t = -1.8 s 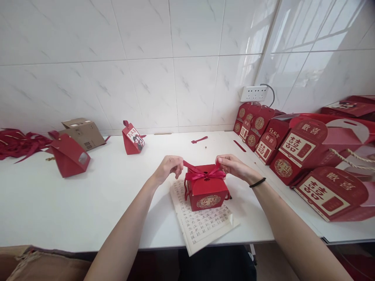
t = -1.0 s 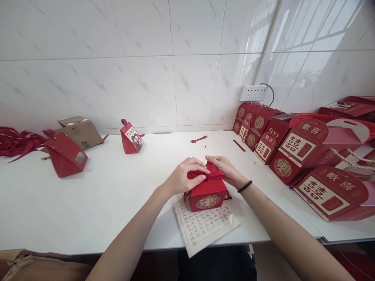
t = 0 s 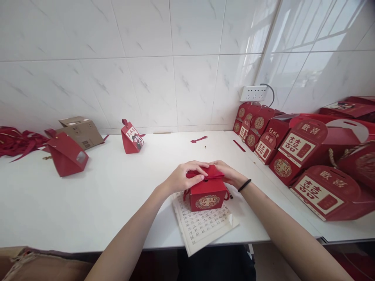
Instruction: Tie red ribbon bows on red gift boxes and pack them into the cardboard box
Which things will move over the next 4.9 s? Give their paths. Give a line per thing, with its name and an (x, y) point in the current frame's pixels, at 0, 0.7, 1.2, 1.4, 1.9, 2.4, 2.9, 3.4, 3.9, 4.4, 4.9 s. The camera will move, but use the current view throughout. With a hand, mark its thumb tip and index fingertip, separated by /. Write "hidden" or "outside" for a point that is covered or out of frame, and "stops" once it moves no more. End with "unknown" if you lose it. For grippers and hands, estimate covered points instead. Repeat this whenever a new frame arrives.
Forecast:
red gift box with ribbon bow: (207, 190) (206, 189) (203, 181) (207, 175) (204, 172) (205, 169) (202, 164) (198, 163) (194, 164) stops
left hand: (203, 177)/(208, 178) (198, 171)/(206, 168) (188, 156)/(190, 162) (192, 161)/(189, 160) (200, 168)/(192, 155) (206, 182)/(194, 149) (183, 159)/(192, 149) (199, 168)/(188, 147) (198, 170)/(183, 143) (194, 170)/(182, 144) (195, 163)/(185, 146)
right hand: (203, 172)/(204, 172) (230, 189)/(204, 154) (214, 162)/(209, 148) (214, 156)/(212, 153) (217, 168)/(205, 150) (216, 158)/(207, 145) (204, 177)/(209, 141) (199, 177)/(208, 141) (203, 167)/(205, 145) (207, 163)/(209, 163) (208, 157)/(207, 166)

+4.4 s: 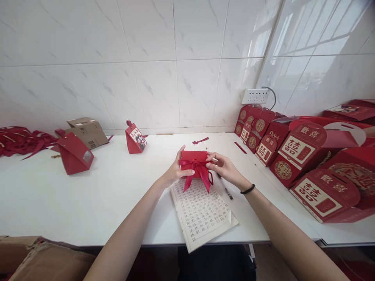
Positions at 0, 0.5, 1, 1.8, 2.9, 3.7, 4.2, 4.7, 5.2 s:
left hand: (195, 171)/(184, 145) (196, 164)/(187, 148) (191, 159)/(186, 149) (198, 165)/(187, 154) stops
right hand: (207, 165)/(210, 165) (208, 159)/(208, 168) (211, 156)/(210, 164) (192, 181)/(188, 185) (188, 191)/(190, 197) (204, 162)/(207, 167) (205, 159)/(212, 165) (211, 155)/(211, 155) (207, 185)/(218, 187)

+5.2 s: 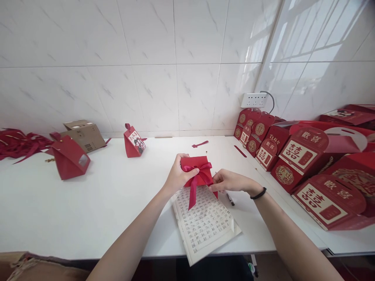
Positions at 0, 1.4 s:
left hand: (198, 169)/(189, 158) (188, 162)/(186, 165)
right hand: (208, 190)/(219, 192) (205, 164)/(213, 169)

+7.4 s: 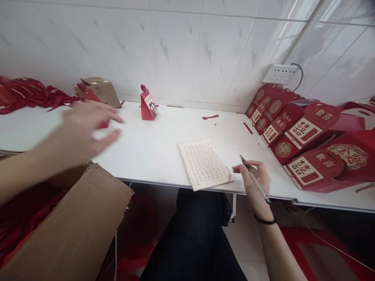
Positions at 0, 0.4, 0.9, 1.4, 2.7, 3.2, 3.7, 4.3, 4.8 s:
clear pen with black cap: (254, 179) (259, 178) (227, 172) (224, 173) hidden hidden (237, 178) (186, 142) (184, 150)
red favor box with cartoon wedding couple: (148, 105) (148, 105) (148, 105) (148, 105) (148, 105) (147, 107) (156, 139) (164, 163) (159, 164)
left hand: (140, 144)/(142, 136) (182, 191)/(196, 175) (177, 188)/(195, 173) (177, 188)/(194, 173) (165, 146)/(170, 138) (145, 101)/(145, 98) (142, 123)/(142, 126) (162, 139)/(165, 138) (160, 136)/(161, 137)
right hand: (240, 162)/(245, 164) (258, 164)/(240, 163) (205, 167)/(215, 180) (203, 171)/(212, 181) unknown

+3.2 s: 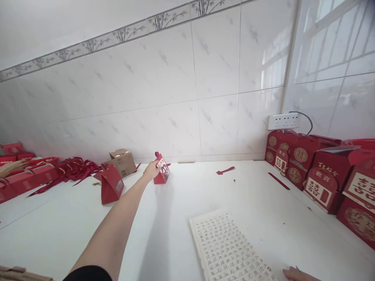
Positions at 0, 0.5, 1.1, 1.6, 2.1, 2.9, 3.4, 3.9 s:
clear pen with black cap: hidden outside (207, 239) (205, 265) outside outside hidden hidden
red favor box with cartoon wedding couple: (161, 171) (169, 222) outside outside outside outside outside hidden
left hand: (160, 166)/(160, 162) (154, 199)/(154, 203) (174, 237)/(179, 228) (171, 233)/(173, 232) (168, 235)/(161, 220) (169, 249)/(175, 252) unknown

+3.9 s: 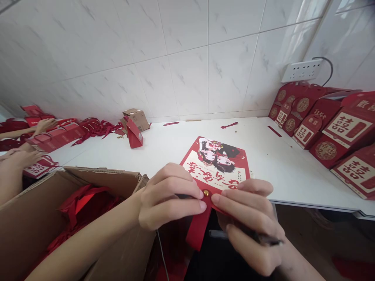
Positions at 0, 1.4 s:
clear pen with black cap: (264, 238) (246, 204)
red favor box with cartoon wedding couple: (216, 172) (208, 213)
left hand: (202, 202)/(205, 210) (200, 172)/(210, 163)
right hand: (220, 206)/(230, 229) (211, 169)/(220, 173)

